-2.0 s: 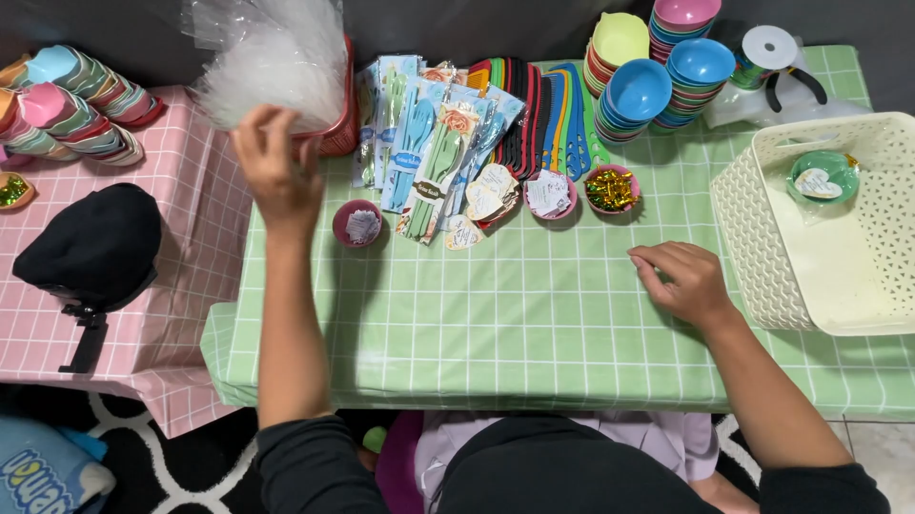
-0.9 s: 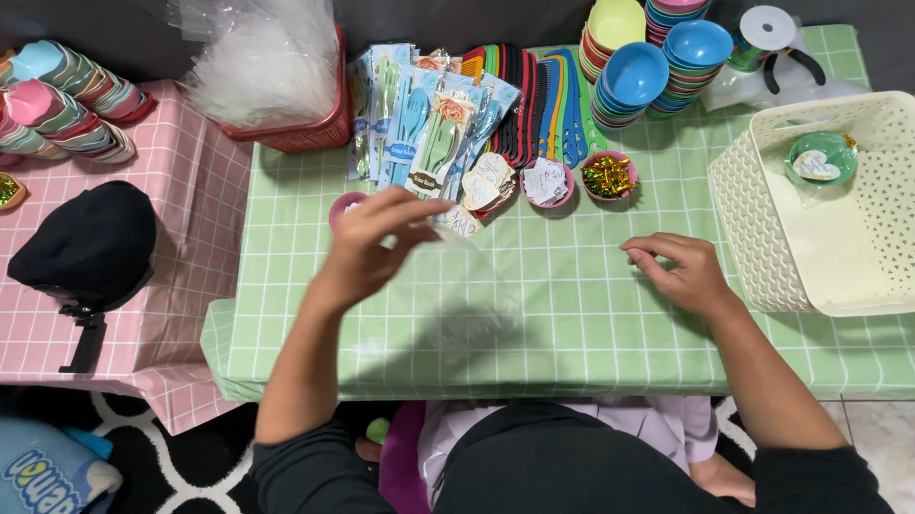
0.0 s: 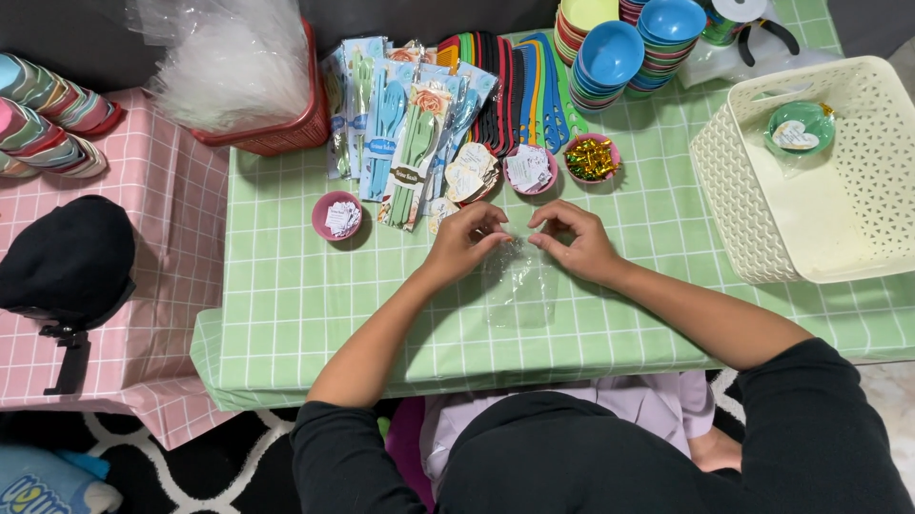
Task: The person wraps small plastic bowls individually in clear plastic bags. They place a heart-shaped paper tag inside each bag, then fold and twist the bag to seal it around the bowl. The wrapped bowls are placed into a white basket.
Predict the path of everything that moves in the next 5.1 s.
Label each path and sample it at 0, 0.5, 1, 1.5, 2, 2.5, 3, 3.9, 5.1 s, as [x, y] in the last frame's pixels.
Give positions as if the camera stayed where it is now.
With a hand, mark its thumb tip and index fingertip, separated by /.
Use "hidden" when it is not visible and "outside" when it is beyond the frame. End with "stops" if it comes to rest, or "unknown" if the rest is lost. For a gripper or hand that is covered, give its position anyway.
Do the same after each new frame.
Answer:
clear plastic bag: [520, 280] [524, 282] [527, 276] [539, 286] [539, 294] [547, 279] [541, 283] [539, 277] [520, 261]
small blue plastic bowl: [612, 53] [612, 53] [612, 53] [612, 53] [612, 53] [612, 53] [621, 53] [521, 178] [498, 193]
left hand: [512, 237]/[507, 221] [511, 231]/[510, 222] [524, 247]/[523, 222] [516, 249]/[505, 249] [518, 254]/[511, 255] [516, 247]/[519, 248] [512, 248]/[517, 246] [506, 239]/[511, 241] [488, 218]/[486, 187]
right hand: [529, 236]/[530, 225] [538, 222]/[537, 225] [543, 219]/[543, 233] [540, 222]/[552, 238] [569, 198]/[569, 181] [633, 50]/[664, 34] [656, 40]/[663, 35] [557, 164]/[565, 161] [530, 204]/[516, 161]

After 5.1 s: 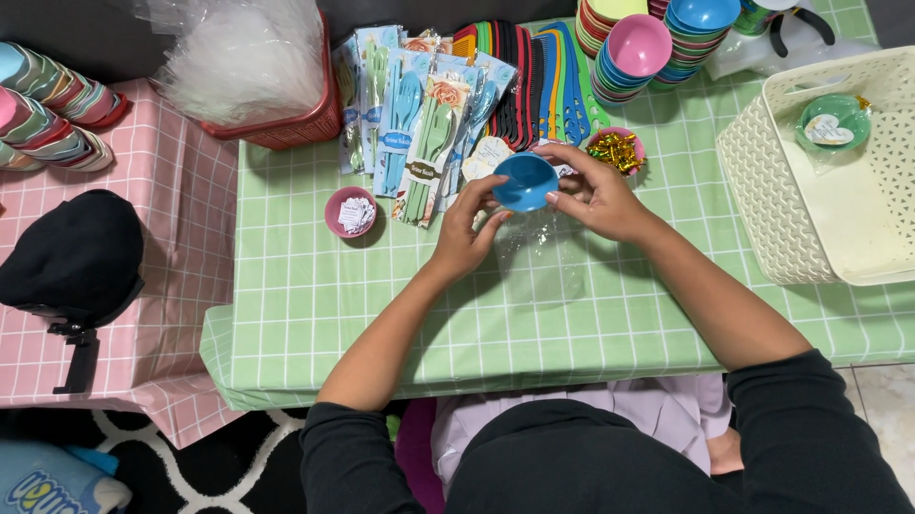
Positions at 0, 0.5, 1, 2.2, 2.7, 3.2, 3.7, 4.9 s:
clear plastic bag: [539, 254] [535, 260] [519, 314] [460, 363] [466, 358] [554, 277] [566, 272] [544, 259]
small blue plastic bowl: [523, 183] [524, 191] [513, 254] [486, 312] [489, 309] [537, 220] [546, 214] [529, 201]
heart-shaped paper tag: [459, 210] [459, 210] [459, 210] [445, 218] [491, 147] [541, 170] [536, 209] [527, 195]
left hand: [506, 209]/[505, 177] [505, 211]/[485, 165] [488, 266]/[507, 218] [464, 308]/[502, 271] [468, 306]/[503, 268] [513, 235]/[520, 187] [524, 230]/[525, 187] [511, 216]/[508, 178]
right hand: [550, 195]/[537, 150] [548, 188]/[534, 159] [536, 209]/[527, 211] [452, 215]/[434, 192] [486, 151]/[486, 143] [559, 157]/[564, 150] [553, 193]/[551, 193] [556, 194]/[535, 165]

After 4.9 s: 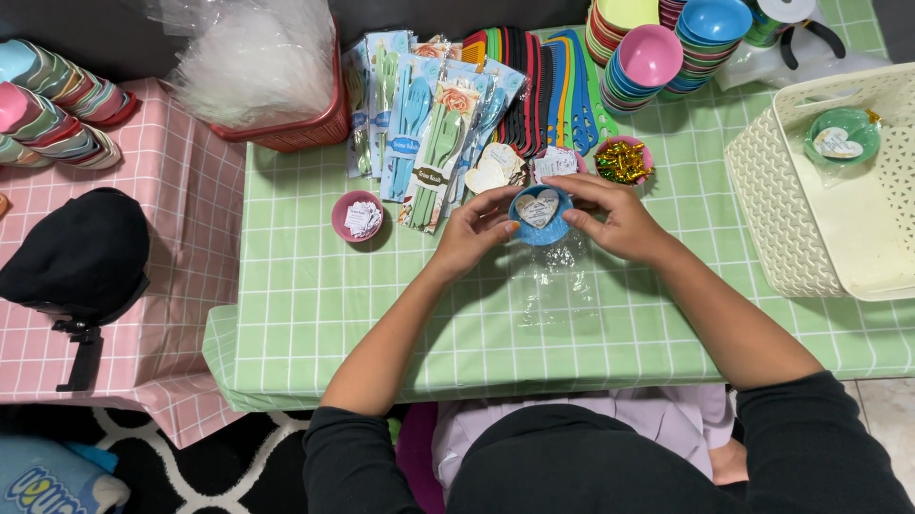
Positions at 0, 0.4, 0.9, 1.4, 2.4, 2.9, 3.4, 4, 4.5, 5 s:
clear plastic bag: [552, 271] [551, 271] [551, 279] [538, 290] [516, 262] [507, 267] [526, 246] [530, 231] [536, 228] [548, 242]
small blue plastic bowl: [540, 216] [540, 226] [537, 236] [539, 260] [514, 267] [504, 280] [523, 252] [521, 239] [516, 239] [534, 255]
heart-shaped paper tag: [538, 208] [538, 217] [536, 229] [537, 256] [516, 259] [506, 272] [516, 241] [522, 235] [517, 233] [539, 253]
left hand: [519, 228]/[518, 188] [519, 223]/[521, 201] [516, 228]/[505, 224] [518, 232]/[508, 229] [512, 210]/[504, 210] [510, 207]/[501, 207] [546, 244]/[505, 176] [551, 254]/[518, 181] [540, 249]/[515, 184] [561, 278]/[549, 207]
right hand: [566, 207]/[546, 177] [563, 210]/[543, 193] [561, 221]/[557, 208] [557, 227]/[565, 233] [536, 231]/[548, 232] [522, 245]/[539, 242] [546, 211]/[565, 216] [546, 214]/[561, 215] [573, 203]/[587, 182] [574, 209]/[579, 202]

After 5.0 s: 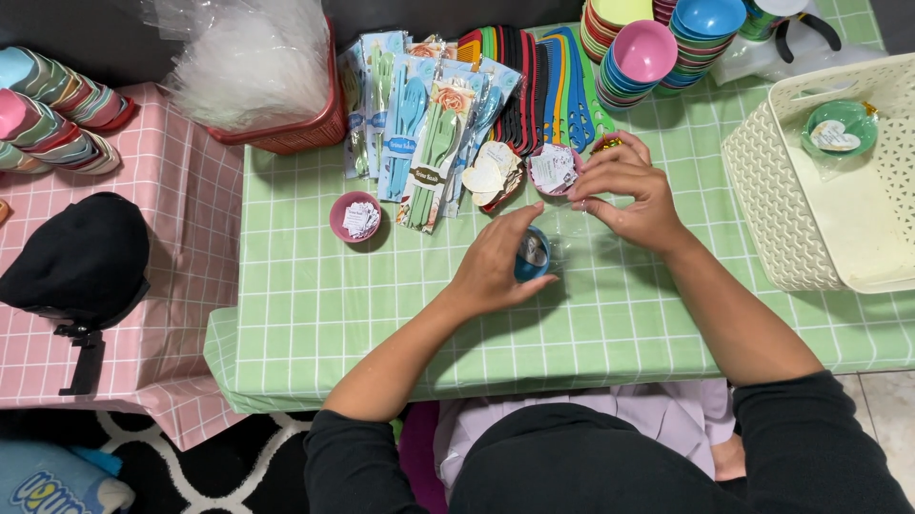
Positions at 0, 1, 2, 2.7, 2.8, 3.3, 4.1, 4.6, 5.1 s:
clear plastic bag: [542, 240] [520, 221] [523, 239] [525, 246] [524, 245] [520, 261] [518, 271] [533, 254] [522, 261]
small blue plastic bowl: [529, 253] [516, 234] [525, 248] [526, 251] [527, 252] [524, 270] [531, 281] [536, 261] [522, 268]
heart-shaped paper tag: [533, 251] [520, 227] [525, 242] [524, 254] [523, 255] [523, 264] [528, 274] [534, 259] [521, 262]
left hand: [557, 276]/[543, 205] [550, 262]/[488, 179] [521, 221]/[521, 211] [526, 230]/[518, 229] [529, 232]/[519, 232] [510, 218]/[503, 218] [509, 217]/[504, 198] [522, 235]/[498, 206] [518, 230]/[512, 225]
right hand: [567, 206]/[572, 199] [540, 227]/[543, 175] [537, 220]/[520, 222] [536, 218]/[524, 231] [538, 217]/[524, 231] [533, 226]/[524, 241] [524, 238]/[522, 252] [547, 218]/[532, 233] [532, 234]/[521, 240]

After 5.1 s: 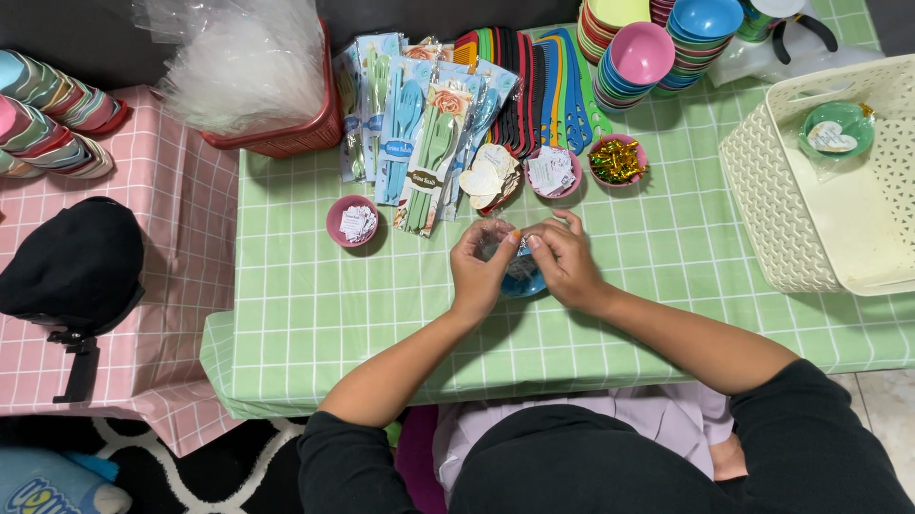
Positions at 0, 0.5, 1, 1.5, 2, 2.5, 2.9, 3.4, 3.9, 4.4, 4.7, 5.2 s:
clear plastic bag: [522, 264] [523, 269] [519, 276] [518, 282] [518, 270] [518, 265] [529, 272] [532, 276] [524, 256] [529, 255] stops
small blue plastic bowl: [522, 271] [525, 276] [521, 283] [520, 291] [522, 281] [521, 270] [536, 282] [539, 285] [535, 270] stops
heart-shaped paper tag: [520, 266] [523, 270] [518, 276] [516, 284] [519, 274] [521, 263] [530, 275] [530, 280] [533, 272] [535, 264] stops
left hand: [518, 234]/[511, 228] [522, 236]/[519, 230] [520, 239]/[519, 236] [518, 235]/[509, 220] [525, 234]/[486, 196] [522, 229]/[512, 221] [517, 230]/[514, 229] [509, 228]/[511, 225] [483, 212]/[468, 198] [492, 214]/[488, 208] [506, 222]/[503, 219] [513, 228]/[505, 215]
right hand: [532, 237]/[520, 243] [534, 232]/[519, 242] [523, 250]/[517, 248] [519, 255]/[523, 265] [525, 243]/[530, 254] [530, 230]/[522, 241] [531, 235]/[525, 246] [521, 245]/[528, 254] [531, 235]/[533, 246] [536, 229]/[532, 244] stops

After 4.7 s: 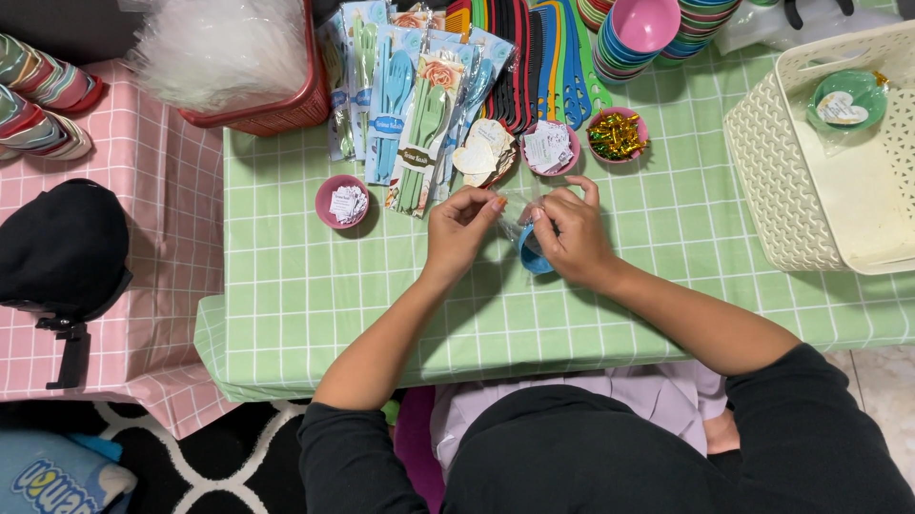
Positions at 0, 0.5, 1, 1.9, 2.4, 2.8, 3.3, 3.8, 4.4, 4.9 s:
clear plastic bag: [529, 237] [532, 238] [532, 250] [533, 257] [530, 249] [524, 227] [533, 251] [546, 292] [547, 288] [537, 279]
small blue plastic bowl: [538, 250] [537, 249] [538, 261] [540, 264] [541, 261] [538, 260] [533, 260] [546, 296] [550, 295] [539, 284]
heart-shaped paper tag: [533, 244] [533, 245] hidden hidden hidden hidden hidden [550, 289] [548, 290] [537, 280]
left hand: [505, 201]/[501, 198] [513, 208]/[504, 195] [504, 205]/[507, 213] [517, 212]/[514, 205] [510, 207]/[510, 203] [514, 211]/[513, 206] [534, 236]/[527, 180] [541, 278]/[546, 272] [545, 272]/[545, 258] [535, 260]/[538, 250]
right hand: [534, 209]/[533, 224] [537, 209]/[533, 222] [528, 214]/[531, 232] [523, 225]/[534, 233] [525, 218]/[537, 231] [520, 229]/[536, 239] [529, 224]/[509, 225] [521, 261]/[525, 264] [525, 264]/[505, 242] [524, 239]/[518, 229]

